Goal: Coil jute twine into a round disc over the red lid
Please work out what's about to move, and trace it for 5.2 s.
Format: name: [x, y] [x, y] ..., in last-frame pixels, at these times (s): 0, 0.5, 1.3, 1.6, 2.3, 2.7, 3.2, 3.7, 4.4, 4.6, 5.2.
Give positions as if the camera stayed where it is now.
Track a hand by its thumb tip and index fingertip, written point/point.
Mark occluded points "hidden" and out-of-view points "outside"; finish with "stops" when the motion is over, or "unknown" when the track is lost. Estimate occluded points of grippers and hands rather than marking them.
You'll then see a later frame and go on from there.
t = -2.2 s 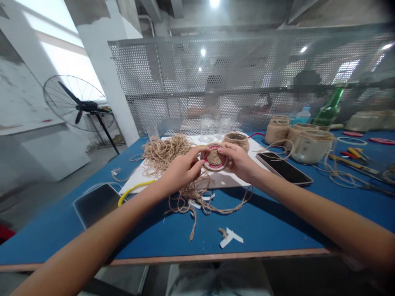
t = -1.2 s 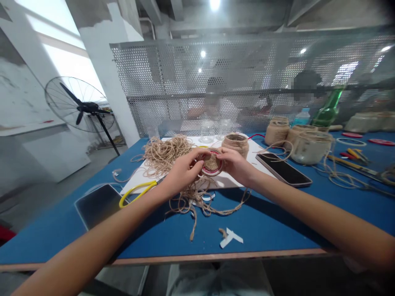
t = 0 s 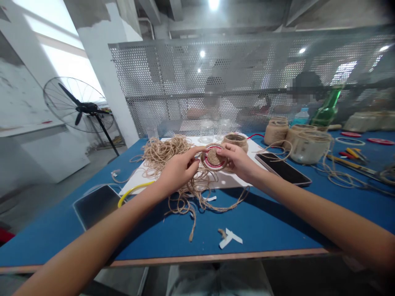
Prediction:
red lid with coiled jute twine: [214, 157] [214, 158] [213, 167] [213, 169] [214, 163] [213, 160] [213, 169] [214, 161] [214, 159] [213, 157] [213, 166]
left hand: [198, 162]/[207, 149] [200, 163]/[208, 151] [203, 164]/[214, 156] [203, 167]/[214, 152] [202, 164]/[207, 158] [202, 165]/[209, 155] [202, 166]/[213, 160] [201, 163]/[208, 150] [201, 163]/[208, 154] [203, 164]/[210, 153] [202, 165]/[211, 149]
right hand: [217, 151]/[220, 153] [217, 151]/[222, 154] [214, 157]/[214, 157] [213, 162]/[213, 163] [213, 155]/[216, 157] [215, 154]/[218, 155] [214, 161]/[213, 161] [215, 154]/[216, 154] [216, 152]/[218, 153] [217, 151]/[219, 152] [213, 160]/[214, 160]

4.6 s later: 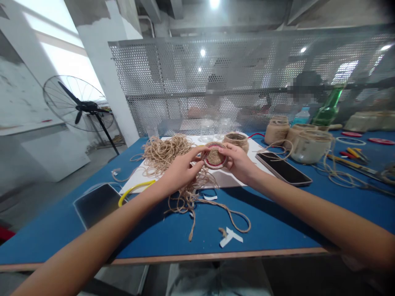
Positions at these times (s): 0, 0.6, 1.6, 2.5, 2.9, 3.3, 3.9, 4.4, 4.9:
red lid with coiled jute twine: [214, 156] [214, 165] [214, 155] [214, 167] [214, 163] [215, 157] [214, 156] [217, 162] [216, 157]
right hand: [218, 150]/[220, 151] [214, 159]/[215, 159] [218, 150]/[220, 150] [214, 160]/[211, 160] [216, 156]/[210, 154] [218, 151]/[214, 149] [218, 151]/[214, 147] [216, 153]/[212, 154] [218, 149]/[215, 150]

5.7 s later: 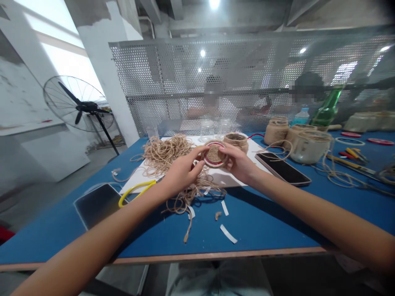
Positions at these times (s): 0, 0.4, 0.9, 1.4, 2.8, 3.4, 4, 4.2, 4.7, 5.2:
red lid with coiled jute twine: [215, 155] [214, 164] [215, 160] [215, 155] [215, 157] stops
left hand: [203, 163]/[209, 147] [200, 167]/[213, 154] [201, 166]/[211, 151] [200, 165]/[211, 149] [203, 165]/[210, 152] [202, 164]/[211, 152] [198, 166]/[208, 152] [199, 164]/[206, 154] [200, 167]/[210, 157] [201, 164]/[211, 154]
right hand: [219, 149]/[214, 145] [215, 155]/[213, 158] [216, 152]/[215, 153] [218, 148]/[215, 147] [218, 150]/[215, 150] [219, 155]/[218, 152] stops

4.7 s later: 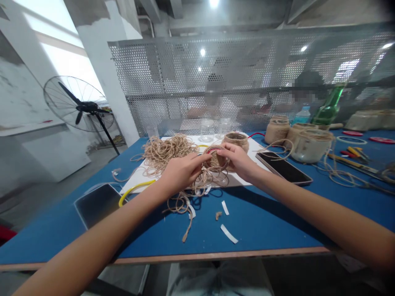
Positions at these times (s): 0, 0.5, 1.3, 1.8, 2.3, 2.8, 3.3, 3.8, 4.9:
red lid with coiled jute twine: [215, 159] [215, 159] [221, 157] [225, 151] [244, 128] [315, 97] [290, 109] [265, 122] [218, 165]
left hand: [200, 167]/[211, 157] [201, 164]/[211, 153] [208, 169]/[215, 153] [214, 174]/[217, 167] [201, 156]/[203, 166] [174, 148]/[168, 155] [154, 145]/[147, 150] [183, 141]/[185, 136] [202, 164]/[212, 157]
right hand: [217, 152]/[219, 153] [217, 151]/[219, 153] [220, 149]/[221, 149] [226, 141]/[229, 143] [248, 118]/[251, 120] [323, 89]/[327, 83] unknown

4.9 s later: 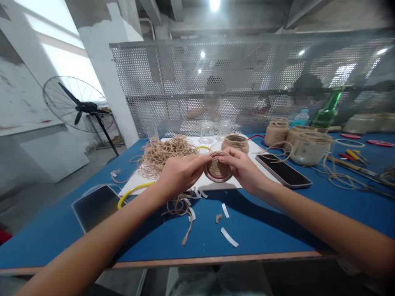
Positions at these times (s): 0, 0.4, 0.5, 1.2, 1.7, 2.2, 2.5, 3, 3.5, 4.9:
right hand: [220, 157]/[227, 161] [223, 157]/[230, 158] [223, 156]/[229, 157] [217, 165]/[217, 165] [219, 160]/[223, 162] [221, 158]/[223, 160] [220, 161]/[220, 162] [218, 163]/[220, 165] [220, 158]/[223, 160] [220, 160]/[222, 161]

